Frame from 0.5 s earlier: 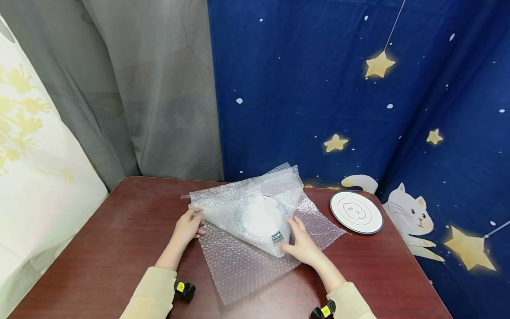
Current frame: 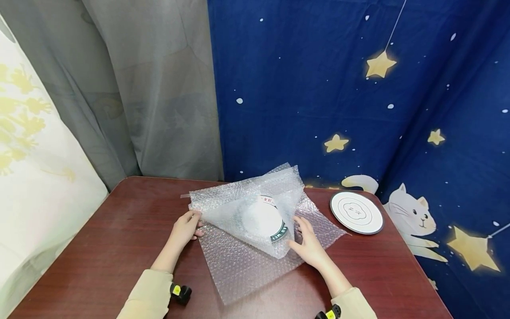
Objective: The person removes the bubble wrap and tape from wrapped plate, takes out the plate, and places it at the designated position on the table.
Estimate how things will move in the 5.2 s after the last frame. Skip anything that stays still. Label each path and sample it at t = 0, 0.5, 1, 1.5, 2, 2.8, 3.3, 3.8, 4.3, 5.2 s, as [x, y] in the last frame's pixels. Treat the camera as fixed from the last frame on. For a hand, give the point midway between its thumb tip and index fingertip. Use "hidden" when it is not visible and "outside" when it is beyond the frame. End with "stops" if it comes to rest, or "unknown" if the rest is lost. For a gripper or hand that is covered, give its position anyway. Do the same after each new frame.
left hand: [194, 214] [192, 217] [194, 222] [198, 230] [201, 234] [204, 235] [210, 233] [218, 233] stops
right hand: [287, 229] [301, 227] [318, 225] [319, 230] [313, 234] [311, 235] [308, 235] [307, 236] [304, 234] [284, 225]

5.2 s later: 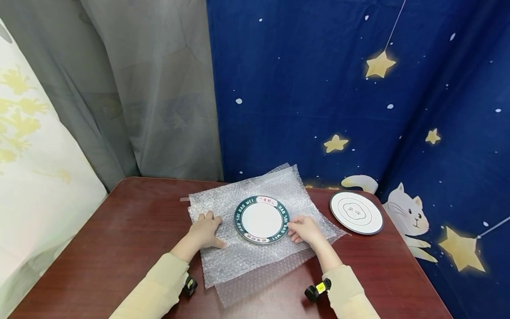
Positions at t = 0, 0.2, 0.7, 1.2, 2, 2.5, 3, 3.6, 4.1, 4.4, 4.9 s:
white plate with green lettered rim: [261, 219] [261, 219] [262, 219] [262, 219] [266, 220] [267, 220] [270, 218] [272, 213] [277, 209] [281, 206] [288, 202]
right hand: [284, 225] [283, 225] [281, 226] [281, 230] [286, 232] [286, 232] [288, 231] [290, 228] [294, 226] [297, 223] [304, 222]

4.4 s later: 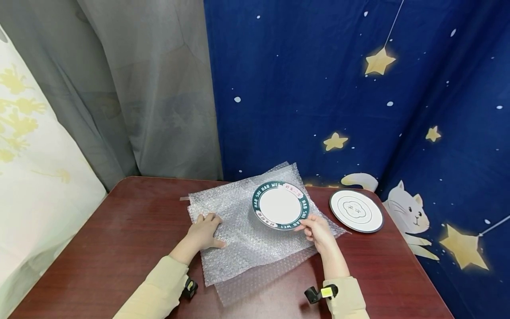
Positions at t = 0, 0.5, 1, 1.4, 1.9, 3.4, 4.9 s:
white plate with green lettered rim: [280, 206] [288, 201] [299, 199] [305, 198] [315, 197] [344, 197] [357, 208]
right hand: [297, 222] [304, 221] [315, 220] [320, 219] [328, 218] [348, 219] [357, 224]

